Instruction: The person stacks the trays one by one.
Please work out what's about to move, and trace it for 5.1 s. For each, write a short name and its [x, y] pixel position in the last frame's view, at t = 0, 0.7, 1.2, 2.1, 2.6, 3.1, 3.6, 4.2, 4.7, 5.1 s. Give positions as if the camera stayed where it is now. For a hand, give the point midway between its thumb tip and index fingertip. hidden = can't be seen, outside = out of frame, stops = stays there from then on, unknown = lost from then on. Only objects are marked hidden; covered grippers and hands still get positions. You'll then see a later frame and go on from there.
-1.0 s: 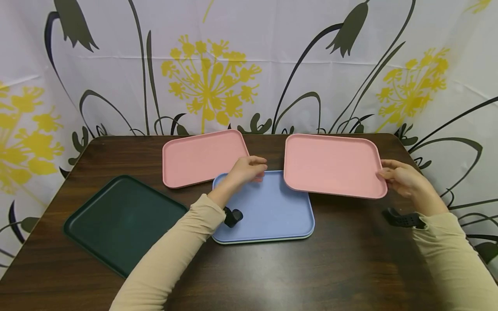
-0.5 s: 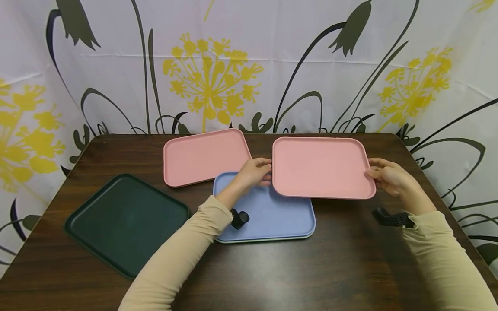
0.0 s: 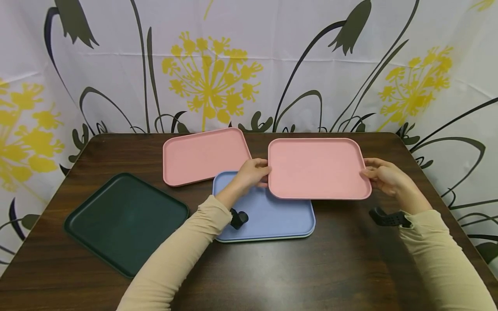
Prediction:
pink plastic tray: [318, 168] [311, 168] [304, 168] [285, 171] [276, 176] [270, 181] [267, 187] [263, 195] [263, 199] [262, 200]
left hand: [261, 164] [255, 162] [247, 160] [227, 163] [219, 165] [215, 169] [211, 170] [207, 174] [209, 178] [208, 178]
right hand: [345, 167] [340, 166] [334, 169] [320, 167] [312, 167] [307, 170] [302, 174] [298, 178] [297, 180] [296, 181]

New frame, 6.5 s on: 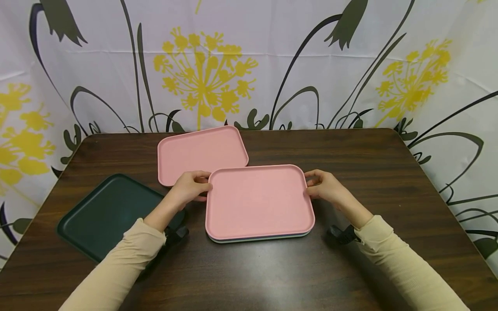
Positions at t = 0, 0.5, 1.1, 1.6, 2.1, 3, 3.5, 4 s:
left hand: [204, 179] [191, 164] [160, 150] [147, 153] [142, 157] [148, 161] [151, 162] [153, 165]

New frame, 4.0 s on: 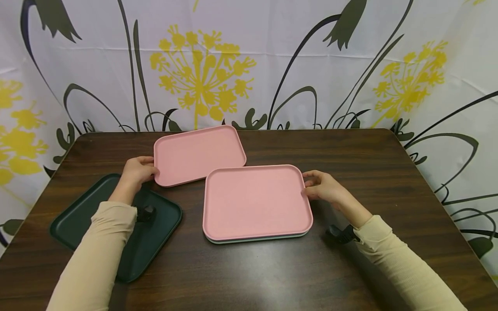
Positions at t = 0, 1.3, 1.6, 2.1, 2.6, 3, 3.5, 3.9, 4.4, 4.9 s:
pink plastic tray: [199, 155] [195, 153] [195, 153] [194, 153] [193, 153] [192, 151] [191, 149] [194, 145] [204, 143] [213, 144]
left hand: [149, 164] [144, 158] [143, 157] [142, 158] [142, 158] [140, 158] [139, 156] [141, 153] [151, 150] [159, 148]
right hand: [291, 183] [291, 183] [291, 184] [290, 183] [291, 184] [291, 183] [297, 163] [295, 143] [277, 137] [263, 142]

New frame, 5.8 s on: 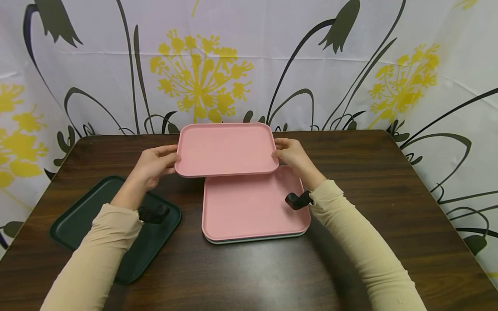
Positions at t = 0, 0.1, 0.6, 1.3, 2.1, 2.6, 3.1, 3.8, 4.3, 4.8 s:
pink plastic tray: [226, 149] [228, 149] [233, 151] [239, 154] [248, 159] [250, 164] [254, 169] [256, 177] [255, 182] [257, 186]
left hand: [172, 151] [173, 151] [178, 152] [185, 156] [193, 158] [194, 153] [198, 158] [199, 159] [198, 161] [201, 163]
right hand: [263, 147] [264, 148] [269, 148] [277, 148] [285, 154] [287, 158] [289, 161] [293, 162] stops

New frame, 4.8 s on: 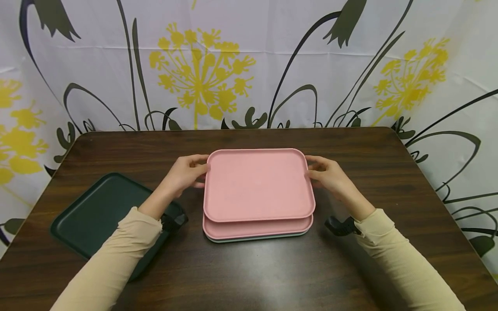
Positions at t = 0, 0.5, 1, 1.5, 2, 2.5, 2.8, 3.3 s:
pink plastic tray: [258, 184] [257, 191] [257, 194] [257, 197] stops
left hand: [202, 161] [202, 167] [202, 170] [200, 172] [201, 174] [202, 173] [198, 171] [177, 162]

